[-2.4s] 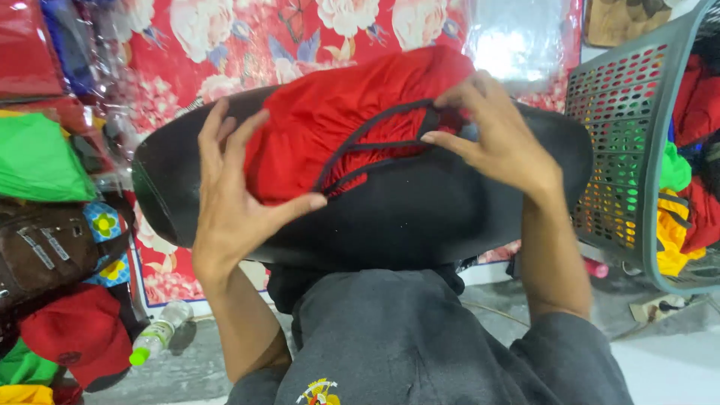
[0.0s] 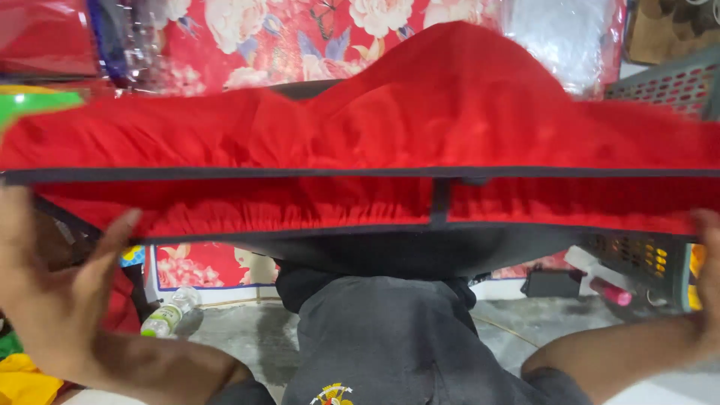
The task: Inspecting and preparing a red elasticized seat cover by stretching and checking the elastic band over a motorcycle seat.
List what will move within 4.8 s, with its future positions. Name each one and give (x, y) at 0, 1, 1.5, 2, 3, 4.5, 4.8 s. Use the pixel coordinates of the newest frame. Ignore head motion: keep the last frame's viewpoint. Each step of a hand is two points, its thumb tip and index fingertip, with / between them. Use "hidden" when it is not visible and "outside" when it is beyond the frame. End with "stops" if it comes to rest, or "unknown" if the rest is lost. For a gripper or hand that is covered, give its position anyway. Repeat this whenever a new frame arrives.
red elasticized seat cover: (377, 141) (407, 155) (398, 162) (400, 160) (404, 163) (397, 162) (393, 163)
left hand: (132, 221)/(39, 166) (174, 239)/(176, 243) (395, 236)/(411, 237) (417, 235)/(405, 208) (415, 206)/(416, 204) (380, 222)/(386, 216) (362, 219)/(367, 212)
right hand: (708, 230)/(695, 216) (599, 267)/(609, 258) (429, 205)/(418, 199) (439, 223)/(428, 219) (435, 217)/(428, 223) (447, 232)/(435, 234) (452, 224)/(438, 230)

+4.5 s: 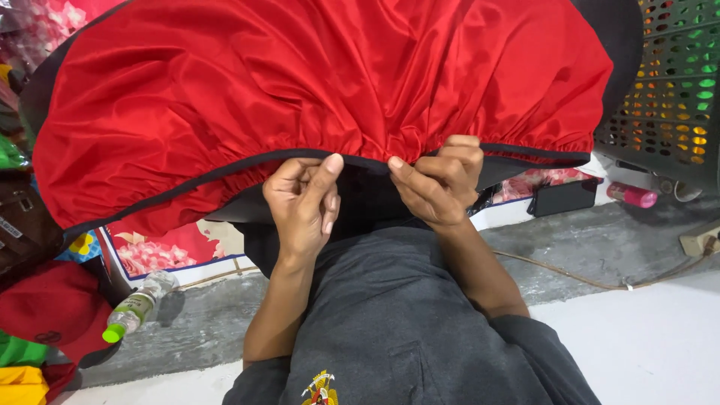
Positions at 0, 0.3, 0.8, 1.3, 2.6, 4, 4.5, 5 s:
red elasticized seat cover: (326, 84) (321, 86) (304, 85) (297, 85) (300, 85) (300, 94) stops
left hand: (329, 162)/(335, 155) (308, 163)/(312, 154) (343, 173)/(328, 173) (306, 155)/(309, 164) (308, 136)/(303, 154) (282, 166)/(286, 182) (394, 158)/(395, 167) (335, 166)/(340, 181)
right hand: (399, 152)/(389, 159) (403, 140)/(389, 153) (389, 148)/(396, 148) (421, 150)/(413, 148) (435, 122)/(447, 147) (423, 149)/(425, 165) (445, 147)/(441, 165) (484, 139)/(475, 151)

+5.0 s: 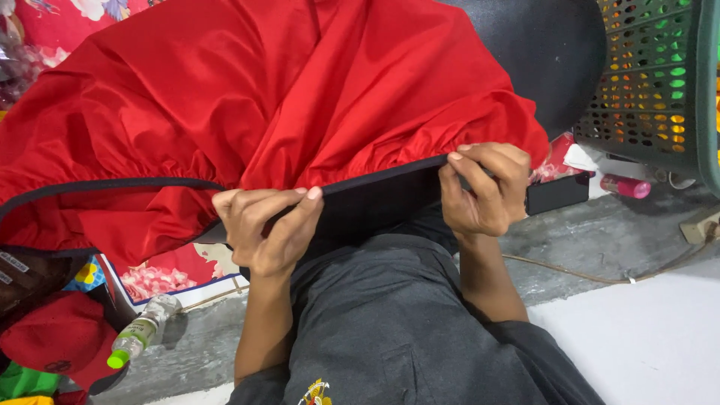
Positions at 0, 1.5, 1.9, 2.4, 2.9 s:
red elasticized seat cover: (276, 113) (270, 109) (267, 108) (263, 109) (250, 111)
left hand: (311, 179)/(318, 193) (292, 159)/(289, 182) (298, 167)/(299, 178) (276, 182)/(287, 193) (337, 199)/(319, 194)
right hand: (455, 141)/(447, 153) (431, 140)/(432, 163) (427, 144)/(426, 163) (434, 147)/(434, 151) (402, 160)/(400, 181)

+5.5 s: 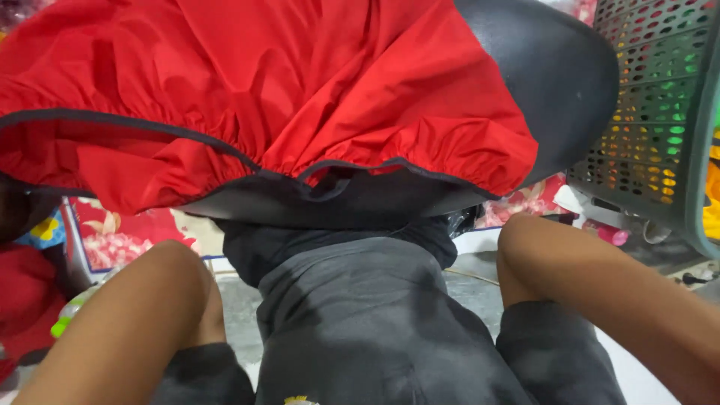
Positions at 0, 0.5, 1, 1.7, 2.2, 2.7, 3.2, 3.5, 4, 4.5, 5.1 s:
red elasticized seat cover: (270, 96) (270, 96) (270, 96) (275, 129) (282, 129) (297, 134) (283, 132) (274, 133) (270, 137) (255, 136) (252, 141)
left hand: (330, 119)/(324, 115) (263, 194)/(254, 195) (173, 305)/(137, 317) (332, 198)/(335, 196) (287, 189)/(293, 208) (378, 209)/(377, 211) (304, 185)/(305, 203) (277, 188)/(282, 210) (307, 203)/(313, 212) (285, 183)/(286, 215) (288, 205)/(306, 205)

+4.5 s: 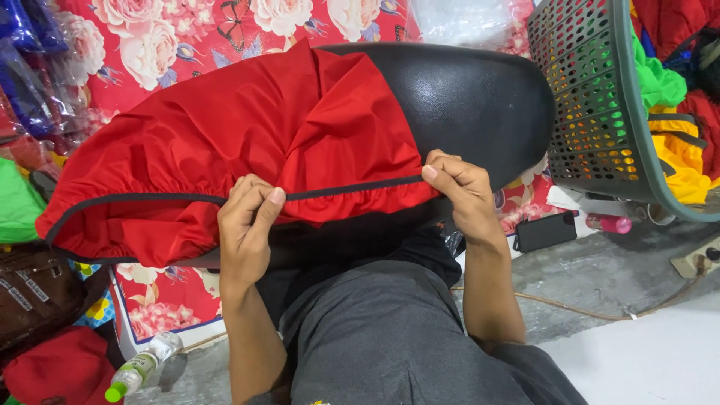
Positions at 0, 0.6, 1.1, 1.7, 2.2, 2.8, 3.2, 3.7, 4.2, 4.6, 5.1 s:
left hand: (277, 186)/(283, 215) (281, 202)/(293, 198) (284, 212)/(274, 183) (324, 183)/(327, 201) (262, 198)/(264, 212) (279, 203)/(286, 208) (278, 215)/(287, 224) (274, 205)/(281, 208) (240, 205)/(266, 209) (325, 253)/(319, 209) (269, 207)/(284, 211)
right hand: (429, 166)/(429, 196) (409, 177)/(411, 170) (402, 178)/(409, 189) (396, 183)/(406, 192) (412, 180)/(419, 181) (400, 179)/(402, 175) (408, 184)/(407, 201) (405, 175)/(405, 193) (410, 173)/(413, 184) (404, 186)/(413, 192) (415, 181)/(415, 200)

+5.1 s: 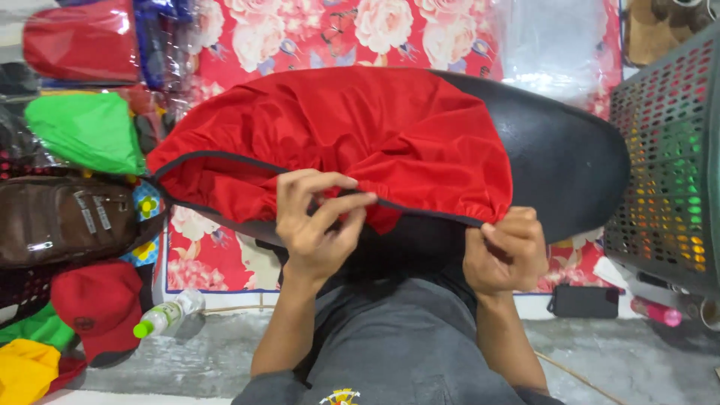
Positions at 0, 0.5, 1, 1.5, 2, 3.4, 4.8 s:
red elasticized seat cover: (338, 146) (340, 154) (352, 166) (451, 203) (458, 196) (444, 206) (462, 192)
left hand: (359, 194)/(376, 202) (425, 222)/(432, 229) (392, 243)/(382, 247) (379, 213)/(379, 217) (349, 201)/(349, 208) (374, 193)/(377, 207) (429, 181)/(430, 192)
right hand: (489, 211)/(486, 229) (455, 216)/(453, 233) (479, 207)/(479, 219) (511, 216)/(508, 222) (555, 220)/(542, 224) (496, 206)/(489, 221) (484, 232)/(492, 226)

